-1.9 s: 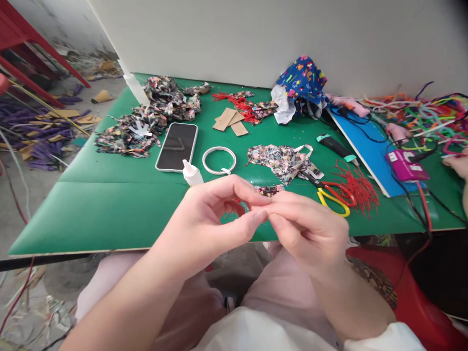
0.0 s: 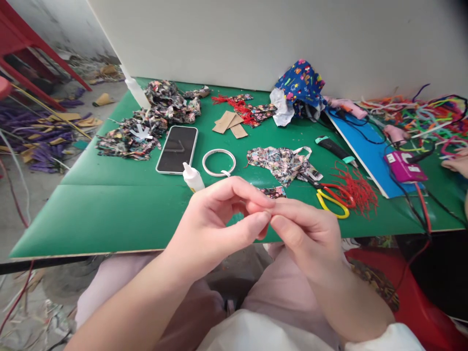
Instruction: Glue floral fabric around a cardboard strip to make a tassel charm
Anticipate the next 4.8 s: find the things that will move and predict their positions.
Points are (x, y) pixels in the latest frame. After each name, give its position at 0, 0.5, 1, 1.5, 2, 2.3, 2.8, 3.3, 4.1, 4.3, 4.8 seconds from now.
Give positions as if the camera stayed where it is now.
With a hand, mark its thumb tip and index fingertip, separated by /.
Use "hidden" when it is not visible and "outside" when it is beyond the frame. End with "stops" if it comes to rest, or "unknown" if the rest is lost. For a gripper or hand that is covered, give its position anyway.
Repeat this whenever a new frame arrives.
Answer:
left hand: (271, 216)/(271, 211) (254, 222)/(269, 215) (251, 209)/(251, 213) (252, 214)/(249, 214) (252, 209)/(249, 211) (248, 205)/(250, 210) (251, 210)/(248, 211) (251, 205)/(249, 210) (251, 212)/(249, 212) stops
right hand: (268, 221)/(249, 211) (268, 217)/(255, 211) (263, 214)/(249, 220) (261, 212)/(245, 214) (259, 210)/(254, 223) (260, 212)/(251, 220) (258, 209)/(250, 218) (259, 207)/(254, 220) (258, 212)/(245, 211) (261, 212)/(251, 217) (261, 216)/(256, 227)

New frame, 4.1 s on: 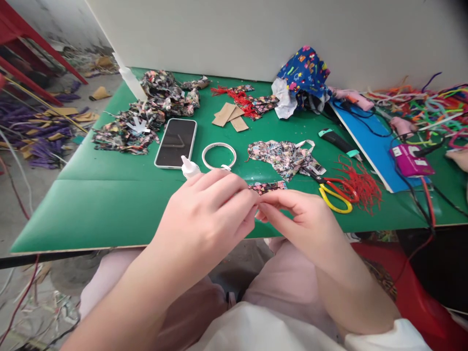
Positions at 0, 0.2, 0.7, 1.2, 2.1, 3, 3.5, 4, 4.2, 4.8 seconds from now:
left hand: (252, 207)/(251, 206) (255, 208)/(251, 206) (255, 209)/(251, 208) (247, 207)/(248, 211) (249, 208)/(248, 211) (246, 211)/(246, 218) (245, 211)/(249, 212) (244, 211)/(248, 219) (243, 212)/(247, 220) (265, 220)/(281, 188)
right hand: (260, 206)/(246, 205) (263, 206)/(252, 212) (262, 210)/(257, 222) (258, 212)/(252, 219) (256, 211)/(248, 216) (259, 216)/(249, 225) (256, 215)/(249, 222) (255, 218)/(247, 224) (254, 218)/(247, 224) (271, 214)/(252, 200)

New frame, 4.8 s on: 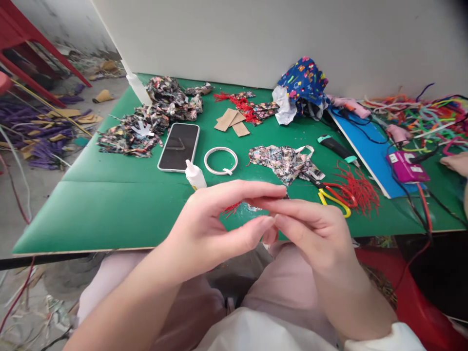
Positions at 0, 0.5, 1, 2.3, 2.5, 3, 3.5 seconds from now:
left hand: (268, 223)/(283, 193) (275, 216)/(281, 209) (279, 218)/(287, 204) (261, 219)/(273, 213) (259, 222)/(271, 216) (262, 217)/(265, 218) (259, 215)/(261, 216)
right hand: (274, 217)/(256, 203) (276, 228)/(265, 214) (277, 225)/(265, 208) (277, 219)/(263, 221) (274, 220)/(262, 225) (271, 219)/(263, 226) (269, 219)/(259, 226)

